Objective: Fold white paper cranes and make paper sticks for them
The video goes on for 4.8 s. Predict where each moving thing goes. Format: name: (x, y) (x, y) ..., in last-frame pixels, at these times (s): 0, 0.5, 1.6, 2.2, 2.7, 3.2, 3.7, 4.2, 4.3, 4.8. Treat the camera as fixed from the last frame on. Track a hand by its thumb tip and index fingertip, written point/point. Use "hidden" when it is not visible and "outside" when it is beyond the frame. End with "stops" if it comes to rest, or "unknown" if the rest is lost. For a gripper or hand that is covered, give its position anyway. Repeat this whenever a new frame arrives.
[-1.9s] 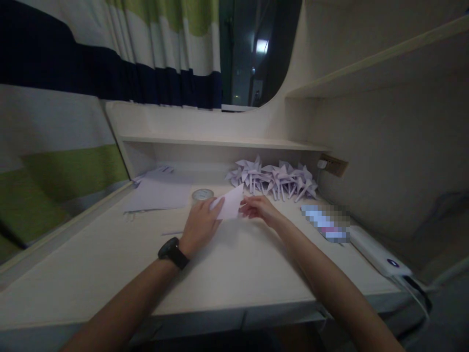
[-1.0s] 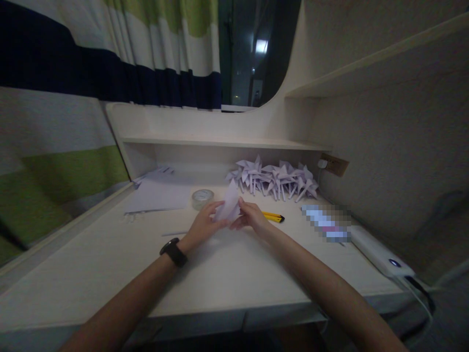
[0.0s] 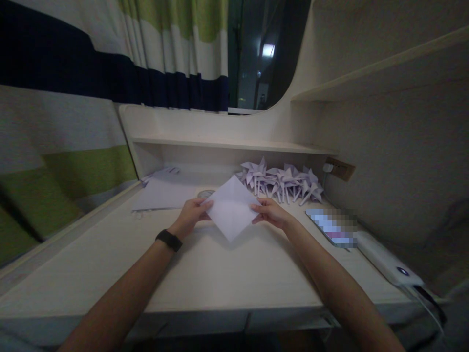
creased white paper square: (233, 208) (233, 208) (225, 203) (222, 207) (240, 213) stops
left hand: (215, 203)/(217, 205) (213, 206)/(215, 201) (208, 193)/(204, 194) (219, 202)/(217, 203) (230, 214)/(229, 211) (227, 208)/(224, 205) stops
right hand: (252, 208)/(248, 209) (255, 214)/(248, 203) (244, 209)/(241, 201) (238, 216)/(237, 194) (238, 210)/(239, 205) (236, 212)/(239, 204) (236, 211)/(238, 203) (236, 212)/(239, 203) (236, 212)/(239, 203) (239, 209)/(242, 201)

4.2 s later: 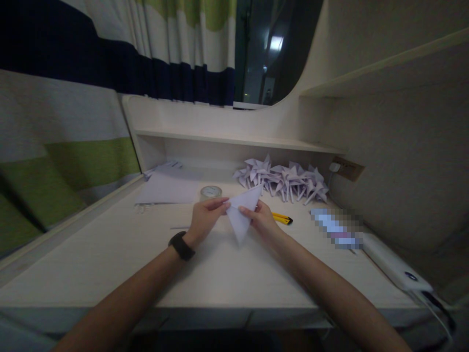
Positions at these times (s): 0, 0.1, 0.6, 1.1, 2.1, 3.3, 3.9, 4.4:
right hand: (240, 209)/(243, 200) (240, 209)/(243, 200) (243, 206)/(246, 198) (248, 201)/(248, 199) (265, 188)/(264, 190) (253, 197)/(254, 196) (242, 209)/(244, 200) (242, 208)/(245, 199)

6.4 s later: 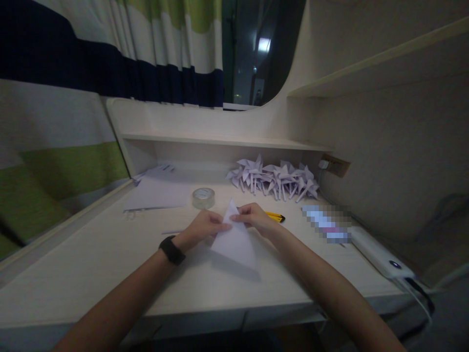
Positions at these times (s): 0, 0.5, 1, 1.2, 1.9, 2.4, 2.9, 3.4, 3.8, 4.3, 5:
creased white paper square: (235, 241) (239, 248) (239, 250) (238, 250) (235, 247) (235, 250) (236, 249) (232, 231) (230, 225) (227, 222) (226, 233)
left hand: (231, 226)/(222, 234) (236, 231)/(225, 238) (236, 235)/(228, 241) (236, 234)/(228, 241) (234, 231)/(222, 238) (235, 233)/(223, 239) (234, 231)/(221, 237) (230, 221)/(224, 229) (227, 215)/(222, 221) (226, 213)/(222, 217) (219, 203)/(218, 211)
right hand: (231, 219)/(236, 222) (234, 210)/(237, 212) (236, 208)/(238, 210) (238, 207)/(241, 209) (233, 211)/(238, 216) (233, 212)/(235, 214) (234, 212)/(239, 213) (230, 213)/(235, 218) (230, 213)/(233, 218) (232, 213)/(236, 215) (227, 220)/(232, 223)

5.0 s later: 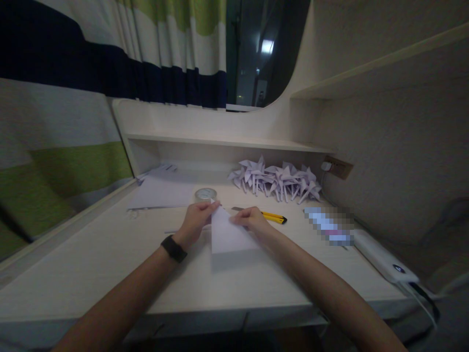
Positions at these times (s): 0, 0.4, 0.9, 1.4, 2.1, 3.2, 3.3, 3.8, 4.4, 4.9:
creased white paper square: (228, 234) (229, 237) (229, 237) (227, 231) (234, 247) (241, 248) (239, 247) (231, 249) (223, 258) (217, 255)
left hand: (221, 203)/(220, 211) (225, 206)/(224, 215) (224, 206)/(223, 213) (218, 200)/(218, 207) (229, 229)/(223, 231) (195, 230)/(194, 235) (200, 217)/(200, 221) (228, 235)/(223, 237) (226, 242)/(223, 244) (223, 243)/(220, 244)
right hand: (230, 220)/(234, 223) (229, 222)/(231, 225) (228, 221)/(232, 225) (230, 219)/(234, 222) (235, 231)/(236, 231) (241, 234)/(242, 232) (240, 233)/(240, 232) (236, 235)/(236, 235) (234, 244)/(237, 243) (238, 246)/(238, 246)

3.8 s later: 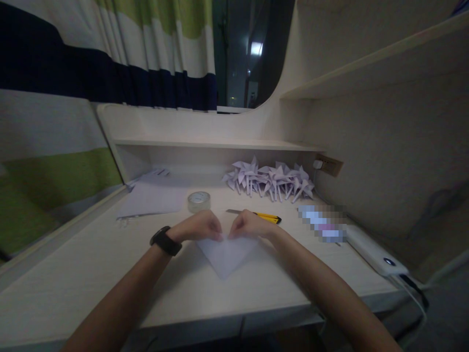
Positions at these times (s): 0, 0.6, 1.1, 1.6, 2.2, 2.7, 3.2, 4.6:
creased white paper square: (225, 253) (218, 263) (212, 260) (207, 264) (200, 263) (205, 258) (210, 258) (228, 247)
left hand: (222, 238)/(217, 241) (220, 246)/(217, 249) (217, 247)/(214, 248) (215, 249)/(212, 251) (206, 248)/(204, 249) (210, 241)/(206, 246) (216, 242)/(215, 245) (213, 236)/(211, 240)
right hand: (230, 239)/(230, 238) (229, 247)/(231, 246) (233, 250)/(233, 249) (235, 255)/(235, 253) (247, 257)/(245, 257) (222, 243)/(224, 243) (222, 243)/(222, 244) (238, 234)/(239, 235)

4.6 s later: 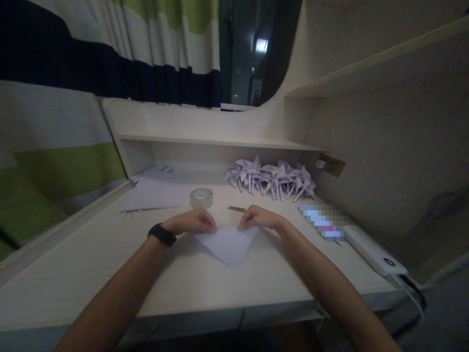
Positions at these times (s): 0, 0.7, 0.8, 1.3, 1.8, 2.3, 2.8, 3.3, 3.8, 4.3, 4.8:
creased white paper square: (230, 243) (233, 232) (230, 234) (224, 237) (225, 207) (231, 208) (240, 199) (233, 205) (225, 201) (231, 205) (229, 203)
left hand: (216, 232)/(213, 236) (221, 208)/(221, 212) (229, 218)/(227, 223) (222, 220)/(219, 226) (215, 204)/(218, 206) (223, 216)/(229, 206) (223, 213)/(224, 213) (232, 225)/(229, 197) (229, 215)/(224, 197) (218, 199)/(218, 191) (226, 211)/(226, 198)
right hand: (240, 231)/(241, 232) (244, 222)/(245, 224) (240, 224)/(240, 226) (247, 227)/(245, 229) (237, 201)/(234, 211) (237, 204)/(238, 208) (249, 195)/(248, 198) (237, 201)/(236, 206) (240, 197)/(232, 206) (237, 209)/(235, 206) (232, 208)/(230, 207)

